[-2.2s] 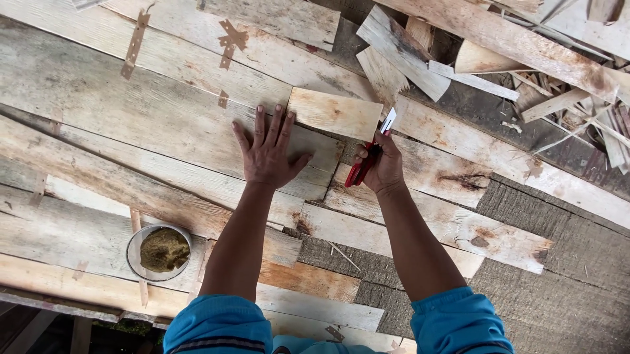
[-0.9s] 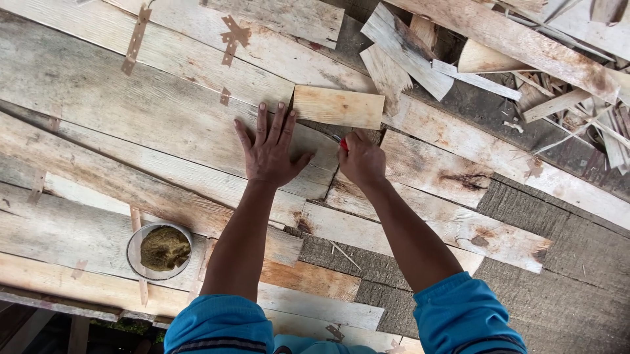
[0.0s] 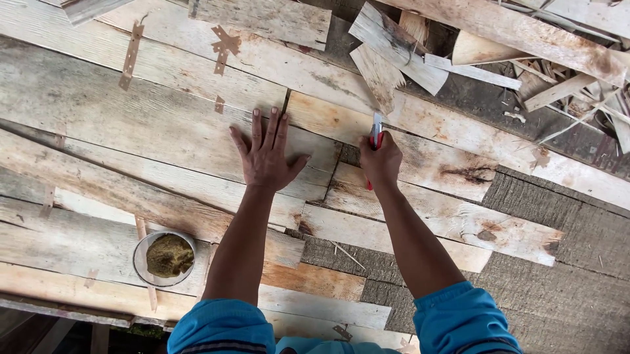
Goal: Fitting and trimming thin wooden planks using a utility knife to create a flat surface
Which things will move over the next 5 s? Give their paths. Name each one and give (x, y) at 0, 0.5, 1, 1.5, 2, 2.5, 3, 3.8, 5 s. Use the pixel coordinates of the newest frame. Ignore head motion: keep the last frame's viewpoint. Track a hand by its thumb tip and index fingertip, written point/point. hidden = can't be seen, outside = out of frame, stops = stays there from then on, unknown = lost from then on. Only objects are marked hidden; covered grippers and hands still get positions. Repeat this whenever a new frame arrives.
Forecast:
red utility knife: (376, 140) (372, 135) (370, 130) (353, 127) (361, 133) (320, 130) (313, 128) (317, 129) (345, 141)
left hand: (306, 158)/(287, 113) (306, 157)/(297, 117) (308, 156)/(298, 116) (308, 159)/(299, 118) (307, 158)/(300, 119) (307, 158)/(297, 114) (307, 156)/(298, 111) stops
right hand: (363, 139)/(372, 146) (352, 137)/(371, 133) (350, 135)/(368, 125) (336, 139)/(356, 126) (344, 146)/(360, 126) (325, 137)/(328, 133) (320, 135)/(326, 131) (323, 135)/(330, 134) (358, 147)/(363, 146)

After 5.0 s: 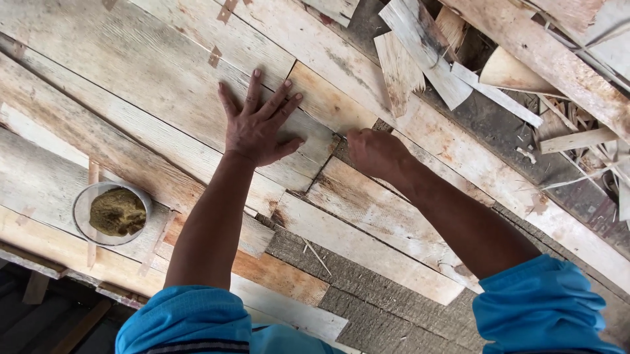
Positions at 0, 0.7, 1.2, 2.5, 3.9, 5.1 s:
red utility knife: (344, 138) (321, 105) (302, 115) (362, 124) hidden hidden
left hand: (297, 141)/(305, 93) (296, 142)/(298, 89) (296, 143)/(295, 91) (298, 144)/(306, 100) (314, 154)/(318, 105) (318, 149)/(322, 109)
right hand: (356, 148)/(362, 148) (299, 122)/(324, 112) (308, 119)/(315, 115) (345, 140)/(355, 115) (346, 137)/(352, 134) (346, 143)/(356, 142)

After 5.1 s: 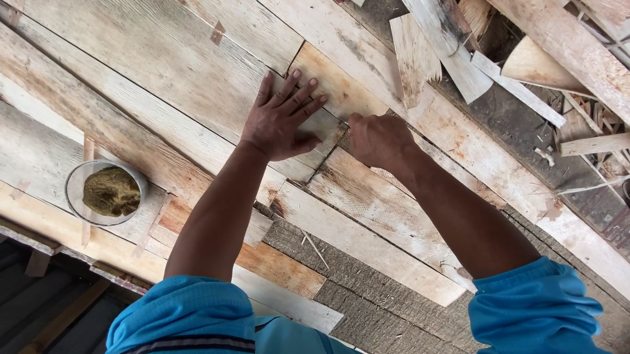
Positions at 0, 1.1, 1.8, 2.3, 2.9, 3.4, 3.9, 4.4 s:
red utility knife: hidden hidden hidden hidden (356, 143) (371, 148) (386, 153) (456, 228)
short wide plank with dark streak: (452, 171) (452, 171) (452, 171) (452, 171) (452, 171) (452, 171) (452, 171) (439, 184)
left hand: (322, 139)/(328, 97) (320, 142)/(319, 104) (319, 142)/(318, 106) (319, 144)/(319, 106) (314, 139)/(326, 99) stops
right hand: (352, 133)/(363, 134) (365, 140)/(373, 143) (357, 137)/(366, 136) (364, 164)/(374, 167) (356, 144)/(363, 120) (355, 145)/(363, 116) (372, 152)/(383, 126) (437, 210)/(490, 212)

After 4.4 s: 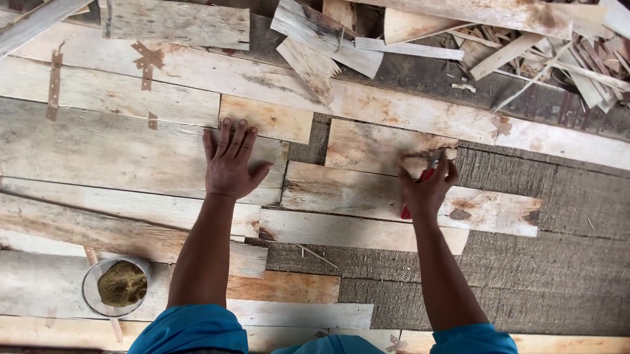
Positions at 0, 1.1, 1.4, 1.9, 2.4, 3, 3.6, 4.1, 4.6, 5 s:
red utility knife: (422, 180) (438, 178) (438, 175) (438, 177) (436, 178) (437, 177) (437, 177) (456, 213) (448, 239) (447, 238)
short wide plank with dark streak: (390, 150) (379, 151) (379, 150) (379, 151) stops
left hand: (269, 164)/(257, 127) (268, 164)/(260, 128) (267, 159)/(258, 128) (314, 167)/(312, 137) (315, 165)/(312, 135) (316, 162)/(312, 134) (312, 161)/(316, 136) (340, 207)/(349, 173) (348, 218)/(350, 185) (346, 215)/(350, 184)
right hand: (399, 173)/(442, 153) (411, 171)/(448, 164) (411, 172)/(445, 165) (411, 171)/(444, 166) (416, 169)/(442, 163) (418, 170)/(442, 161) (419, 171)/(442, 163) (441, 199)/(466, 192) (435, 223)/(466, 227) (434, 223)/(461, 227)

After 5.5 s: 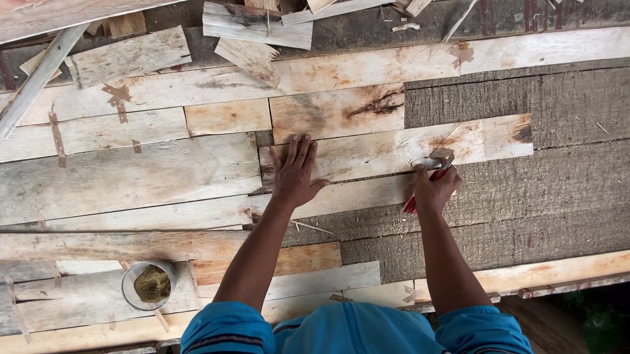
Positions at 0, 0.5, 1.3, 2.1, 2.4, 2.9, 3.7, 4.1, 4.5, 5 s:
red utility knife: (432, 179) (434, 190) (428, 206) (429, 178) (406, 159) (402, 160) (398, 159) (399, 162) (398, 161) (393, 196)
left hand: (328, 183)/(316, 143) (337, 213)/(331, 170) (324, 213)/(325, 185) (323, 213)/(325, 185) (324, 213)/(326, 186) (324, 213)/(325, 186) (324, 214)/(325, 186) (323, 212)/(324, 186) (324, 213)/(324, 185) (320, 240)/(325, 214)
right hand: (421, 168)/(442, 163) (427, 177)/(449, 172) (415, 198)/(439, 192) (415, 173)/(432, 155) (393, 162)/(403, 134) (392, 163)/(402, 138) (391, 164)/(401, 138) (392, 165)/(401, 139) (393, 165)/(402, 139) (377, 202)/(389, 190)

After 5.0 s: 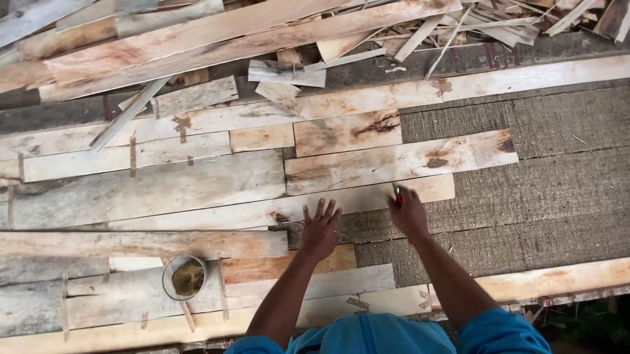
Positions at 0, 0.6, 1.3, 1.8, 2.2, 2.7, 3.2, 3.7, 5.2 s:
red utility knife: (399, 198) (329, 260) (342, 275) (342, 275) (342, 275) (342, 275) (342, 275) (342, 275) (257, 287)
thin wood sliver: (338, 230) (338, 230) (311, 224) (320, 218) (412, 262) (465, 336) hidden hidden hidden
left hand: (337, 233)/(340, 209) (301, 290)/(297, 263) (299, 304)/(289, 276) (301, 307)/(290, 278) (352, 311)/(353, 283) (379, 330)/(386, 304) (335, 330)/(331, 306) (329, 330)/(324, 306) (215, 323)/(206, 334)
right hand: (384, 198)/(394, 190) (326, 271)/(327, 253) (313, 233)/(323, 225) (324, 230)/(329, 224) (412, 274)/(416, 277) (454, 335)/(467, 341) (449, 249)/(447, 254) (447, 246)/(462, 250) (262, 298)/(267, 292)

